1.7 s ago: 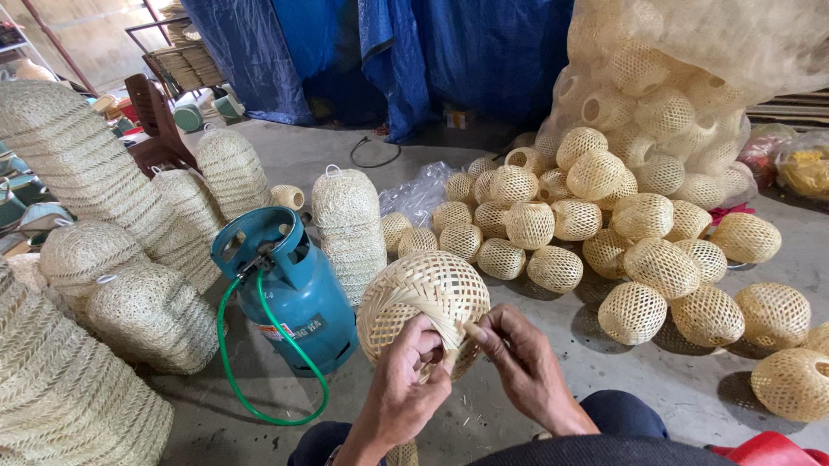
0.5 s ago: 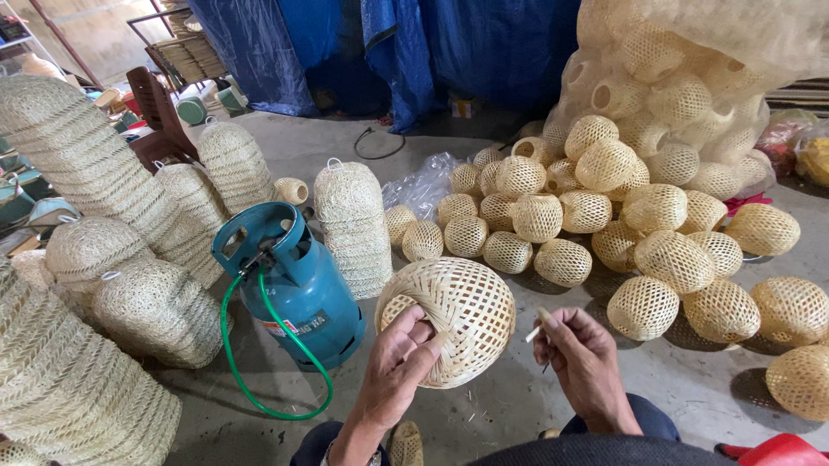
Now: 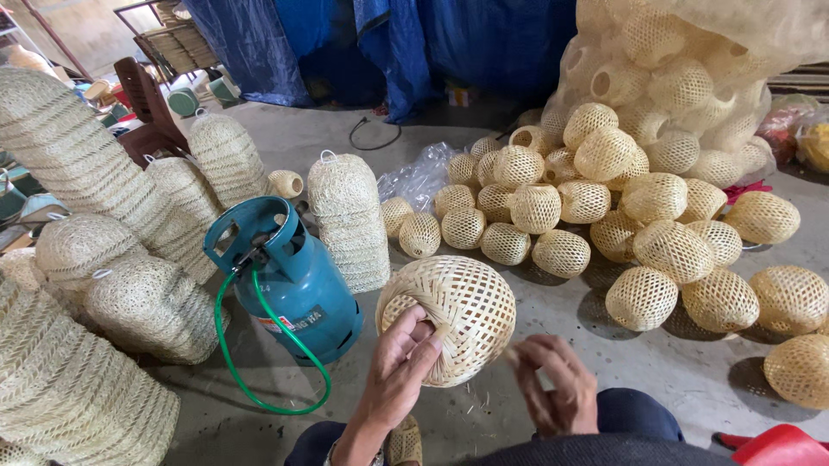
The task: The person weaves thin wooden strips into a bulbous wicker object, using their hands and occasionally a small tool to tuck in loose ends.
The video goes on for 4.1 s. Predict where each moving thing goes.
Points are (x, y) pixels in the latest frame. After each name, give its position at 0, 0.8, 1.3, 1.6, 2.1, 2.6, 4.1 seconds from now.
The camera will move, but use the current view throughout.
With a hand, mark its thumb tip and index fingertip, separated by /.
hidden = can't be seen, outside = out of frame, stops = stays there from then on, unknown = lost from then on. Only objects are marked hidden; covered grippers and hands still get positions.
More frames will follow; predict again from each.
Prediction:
bulbous woven bamboo basket: (447, 320) (451, 326) (463, 314) (463, 311) (479, 312) (499, 325) (517, 330)
left hand: (441, 336)/(451, 317) (441, 328)/(443, 303) (462, 320)/(454, 300) (459, 312)/(455, 298) (480, 312)/(474, 298) (487, 325)/(482, 312) (508, 342)/(498, 321)
right hand: (511, 361)/(512, 348) (543, 383)/(542, 361) (678, 426)/(691, 421) (663, 450)/(678, 433) (491, 415)/(512, 350) (482, 414)/(506, 347) outside

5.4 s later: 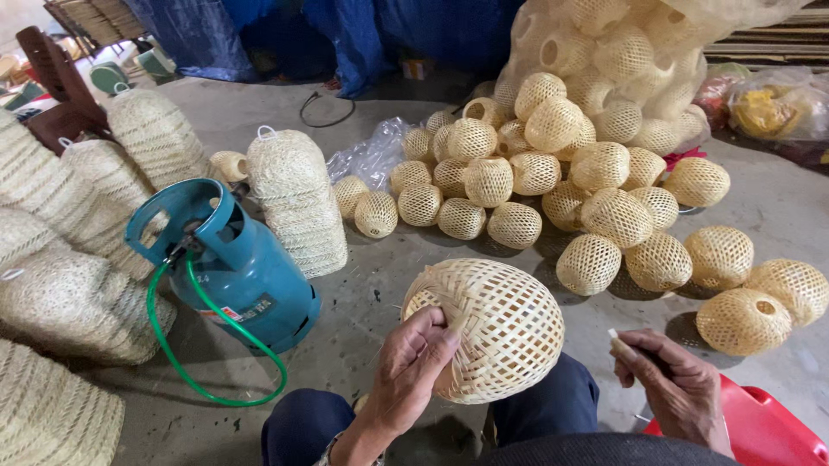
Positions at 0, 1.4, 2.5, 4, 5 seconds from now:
bulbous woven bamboo basket: (483, 329) (468, 338) (466, 337) (461, 329) (447, 303)
short thin bamboo strip: (614, 335) (506, 351) (505, 358) (497, 345) (494, 329)
left hand: (453, 332)/(465, 333) (475, 380)/(487, 359) (480, 384)/(498, 354) (477, 380)/(492, 343) (463, 373)/(465, 315)
right hand: (622, 353)/(616, 337) (523, 359)/(516, 362) (518, 364)/(514, 364) (507, 351)/(503, 356) (512, 338)/(502, 334)

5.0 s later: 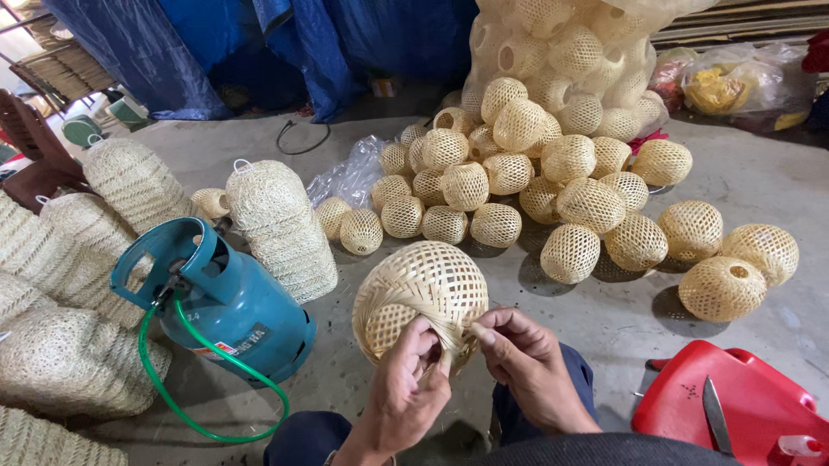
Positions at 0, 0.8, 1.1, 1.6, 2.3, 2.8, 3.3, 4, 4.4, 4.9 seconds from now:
bulbous woven bamboo basket: (421, 307) (421, 300) (403, 288) (388, 289) (387, 289) (370, 268) (348, 272) (333, 277) (329, 281) (327, 283)
short thin bamboo strip: (469, 326) (461, 319) (454, 330) (448, 334) (453, 333) (433, 306) (389, 294) (370, 301) hidden hidden
left hand: (442, 371)/(438, 315) (430, 362)/(422, 323) (433, 365)/(419, 325) (434, 371)/(421, 336) (441, 372)/(424, 343) (412, 356)/(395, 322) (387, 341)/(372, 307) (380, 336)/(355, 310) stops
right hand: (487, 332)/(477, 330) (473, 343)/(467, 318) (462, 347)/(461, 319) (460, 345)/(462, 341) (460, 342)/(477, 336) (438, 312)/(438, 316) (394, 298)/(401, 301) (381, 305)/(383, 287) (380, 322)/(373, 293) (379, 326)/(370, 294)

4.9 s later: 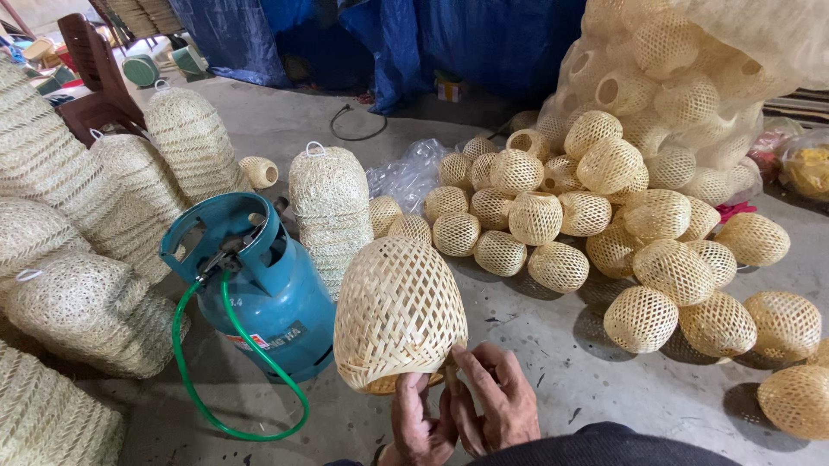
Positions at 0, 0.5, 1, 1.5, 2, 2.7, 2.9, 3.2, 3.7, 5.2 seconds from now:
bulbous woven bamboo basket: (400, 315) (401, 315) (402, 317) (398, 316) (396, 318) (409, 314) (414, 318) (412, 322) (411, 325) (420, 334)
left hand: (449, 388)/(425, 357) (458, 394)/(430, 357) (452, 389)/(427, 354) (447, 391)/(417, 350) (446, 390)/(418, 352) (430, 379)/(415, 353) (433, 379)/(416, 354) (434, 382)/(418, 355) (434, 386)/(415, 353) (441, 387)/(424, 349)
right hand: (457, 387)/(458, 347) (451, 383)/(459, 346) (451, 382)/(455, 348) (450, 392)/(450, 351) (445, 390)/(447, 349) (458, 390)/(443, 361) (452, 391)/(443, 359) (454, 401)/(443, 356) (452, 409)/(441, 358) (473, 375)/(463, 348)

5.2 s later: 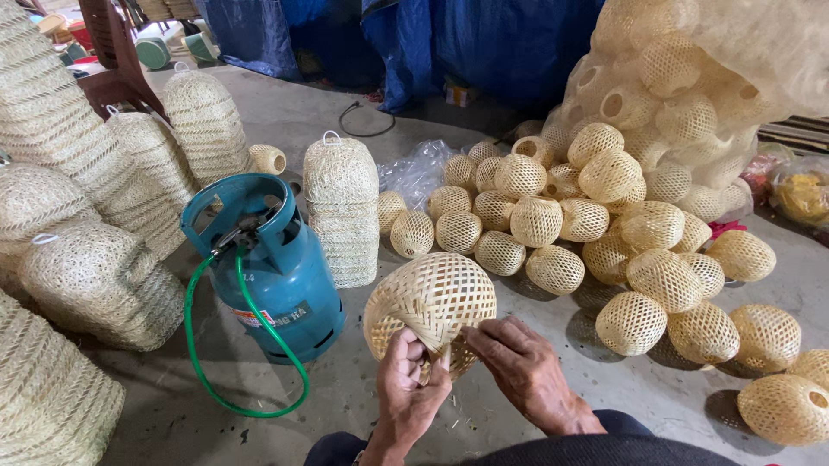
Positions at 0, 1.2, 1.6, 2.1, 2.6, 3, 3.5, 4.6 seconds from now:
bulbous woven bamboo basket: (430, 315) (430, 320) (438, 337) (465, 357) (479, 376) (484, 380) (487, 382) (502, 351)
left hand: (446, 366)/(432, 330) (442, 363)/(443, 341) (445, 346)/(452, 334) (477, 365)/(478, 360) (486, 385)/(494, 375) (491, 406)/(503, 382) (497, 411)/(505, 388) (515, 424)/(522, 368)
right hand: (478, 355)/(471, 327) (475, 357)/(473, 343) (488, 355)/(479, 337) (523, 389)/(500, 365) (544, 423)/(524, 389) (543, 432)/(525, 402) (547, 438)/(530, 409) (521, 436)/(542, 399)

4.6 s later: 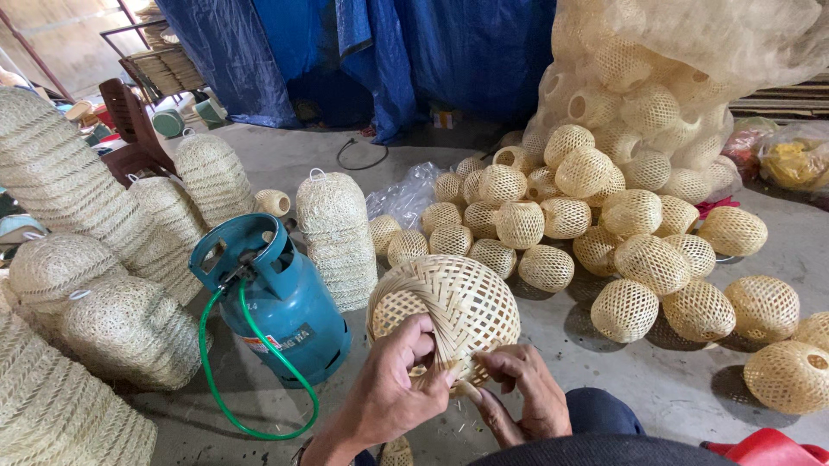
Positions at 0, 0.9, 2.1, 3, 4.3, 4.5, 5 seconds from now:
bulbous woven bamboo basket: (443, 321) (444, 325) (461, 321) (472, 326) (467, 347) (463, 347) (446, 324)
left hand: (452, 375)/(457, 331) (424, 343)/(436, 311) (457, 350)/(450, 316) (448, 372)/(457, 336) (442, 340)/(455, 328) (461, 361)/(457, 327) (468, 380)/(452, 324)
right hand: (470, 391)/(482, 357) (521, 334)/(527, 303) (529, 320)/(527, 280) (541, 330)/(545, 284) (530, 325)/(519, 314) (529, 326)/(528, 311) (487, 375)/(483, 355)

